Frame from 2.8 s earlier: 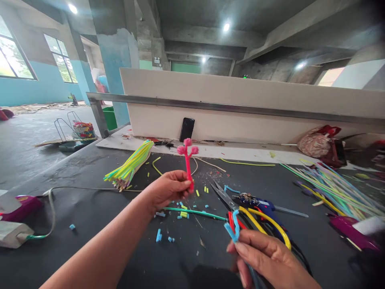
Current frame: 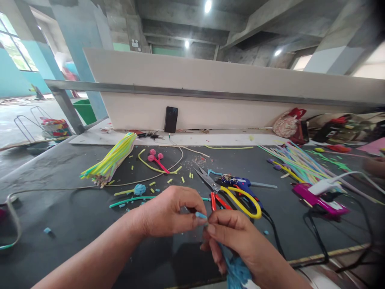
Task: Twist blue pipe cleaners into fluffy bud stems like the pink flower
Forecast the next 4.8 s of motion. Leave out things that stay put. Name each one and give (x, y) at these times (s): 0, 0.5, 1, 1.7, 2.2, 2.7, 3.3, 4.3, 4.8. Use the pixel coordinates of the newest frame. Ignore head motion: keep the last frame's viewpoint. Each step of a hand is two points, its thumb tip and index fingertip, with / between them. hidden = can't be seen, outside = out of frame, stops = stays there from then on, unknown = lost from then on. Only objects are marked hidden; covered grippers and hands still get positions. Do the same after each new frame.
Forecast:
blue pipe cleaner bud stem: (214, 233) (199, 219) (215, 239) (190, 248) (199, 243) (204, 238) (209, 218) (212, 236) (202, 220)
left hand: (204, 221)/(206, 226) (198, 224)/(194, 226) (209, 223)/(208, 222) (197, 212)/(194, 218) (206, 234)/(217, 243) (205, 229)/(203, 230) (198, 220)/(197, 223) (206, 224)/(207, 226) (198, 218)/(196, 223)
right hand: (203, 223)/(209, 241) (205, 235)/(204, 248) (205, 222)/(203, 234) (185, 263)/(193, 283) (201, 248)/(195, 265) (206, 241)/(203, 256) (209, 222)/(209, 236) (207, 224)/(208, 235) (207, 229)/(206, 244)

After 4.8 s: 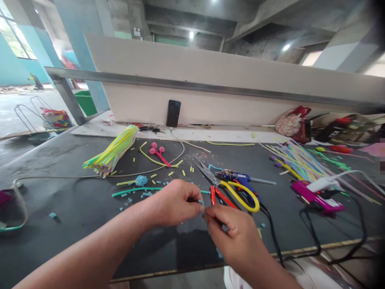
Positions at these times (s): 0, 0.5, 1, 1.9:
blue pipe cleaner bud stem: (203, 210) (215, 236) (202, 209) (218, 216)
left hand: (199, 208)/(197, 213) (206, 208)/(202, 212) (200, 214)/(198, 218) (218, 216)/(211, 205)
right hand: (207, 219)/(206, 233) (211, 212)/(201, 233) (208, 228)/(204, 238) (219, 222)/(211, 237)

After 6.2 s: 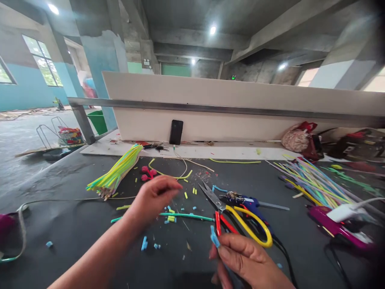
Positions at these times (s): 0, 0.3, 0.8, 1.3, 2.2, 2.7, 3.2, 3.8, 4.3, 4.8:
blue pipe cleaner bud stem: (216, 241) (214, 248) (215, 239) (212, 241) (209, 241) (217, 250) (200, 262) (218, 250) (217, 258) (217, 262)
left hand: (177, 191)/(179, 189) (212, 243)/(223, 242) (215, 240)/(210, 237) (210, 239)/(206, 238) (202, 242)/(202, 238) (204, 234)/(209, 242) (210, 250)/(203, 252) (201, 223)/(198, 219) (204, 232)/(204, 236) (193, 238)/(206, 240)
right hand: (215, 244)/(211, 261) (214, 249)/(211, 268) (212, 242)/(218, 270) (209, 244)/(217, 276) (208, 242)/(215, 271) (211, 236)/(212, 260) (202, 261)/outside (215, 236)/(211, 256) (213, 237)/(206, 258) (210, 236)/(207, 263)

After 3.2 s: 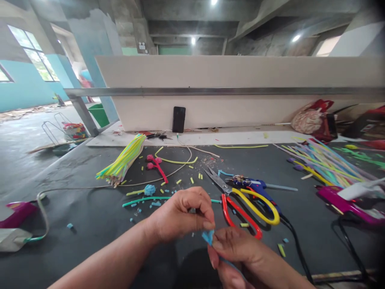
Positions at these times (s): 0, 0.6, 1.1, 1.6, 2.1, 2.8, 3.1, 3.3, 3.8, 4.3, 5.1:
blue pipe cleaner bud stem: (210, 239) (227, 228) (226, 235) (226, 238) (220, 228) (220, 240) (222, 248) (222, 250) (215, 234) (215, 240) (220, 234)
left hand: (220, 228)/(212, 230) (208, 205)/(206, 201) (212, 212)/(212, 216) (202, 218)/(214, 220) (208, 227)/(214, 231) (217, 233)/(217, 228) (220, 236)/(216, 233) (218, 232)/(216, 234) (213, 228)/(208, 227) (214, 231)/(213, 236) (213, 226)/(216, 224)
right hand: (212, 238)/(213, 263) (223, 216)/(219, 234) (221, 217)/(215, 236) (219, 216)/(216, 240) (218, 219)/(220, 248) (217, 230)/(216, 255) (217, 232)/(217, 258) (216, 231)/(214, 258) (214, 232)/(214, 259) (216, 241)/(218, 269) (217, 228)/(214, 250)

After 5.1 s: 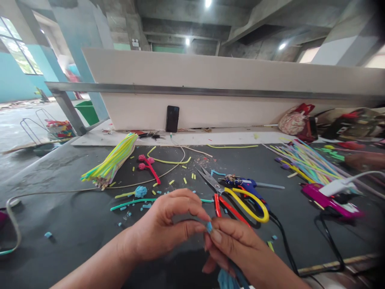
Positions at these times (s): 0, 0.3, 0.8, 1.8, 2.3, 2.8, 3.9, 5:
blue pipe cleaner bud stem: (213, 236) (216, 235) (203, 254) (206, 232) (201, 243) (204, 243) (215, 235) (214, 235)
left hand: (207, 228)/(209, 225) (204, 219)/(199, 225) (204, 239)/(200, 247) (198, 226)/(198, 228) (202, 237)/(199, 243) (206, 235)/(197, 239) (212, 232)/(203, 230) (208, 226)/(209, 224)
right hand: (210, 229)/(207, 252) (212, 232)/(208, 236) (198, 251)/(208, 255) (207, 234)/(207, 241) (209, 241)/(207, 251) (209, 238)/(208, 252) (211, 225)/(211, 235) (210, 225)/(213, 234)

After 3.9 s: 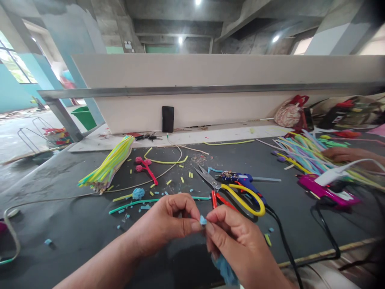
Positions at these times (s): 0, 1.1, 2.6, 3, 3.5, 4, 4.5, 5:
blue pipe cleaner bud stem: (208, 230) (207, 230) (203, 220) (201, 220) (200, 221) (203, 222) (202, 224) (205, 220)
left hand: (205, 228)/(196, 226) (201, 222)/(202, 220) (198, 220)/(197, 219) (198, 223)/(199, 223) (189, 223)/(193, 234) (196, 220)/(200, 216) (197, 224)/(197, 225) (198, 216)/(200, 215)
right hand: (204, 221)/(206, 231) (202, 221)/(207, 230) (209, 223)/(204, 230) (216, 230)/(209, 231) (212, 231)/(205, 234) (211, 227)/(206, 232) (211, 229)/(207, 235) (209, 222)/(207, 232)

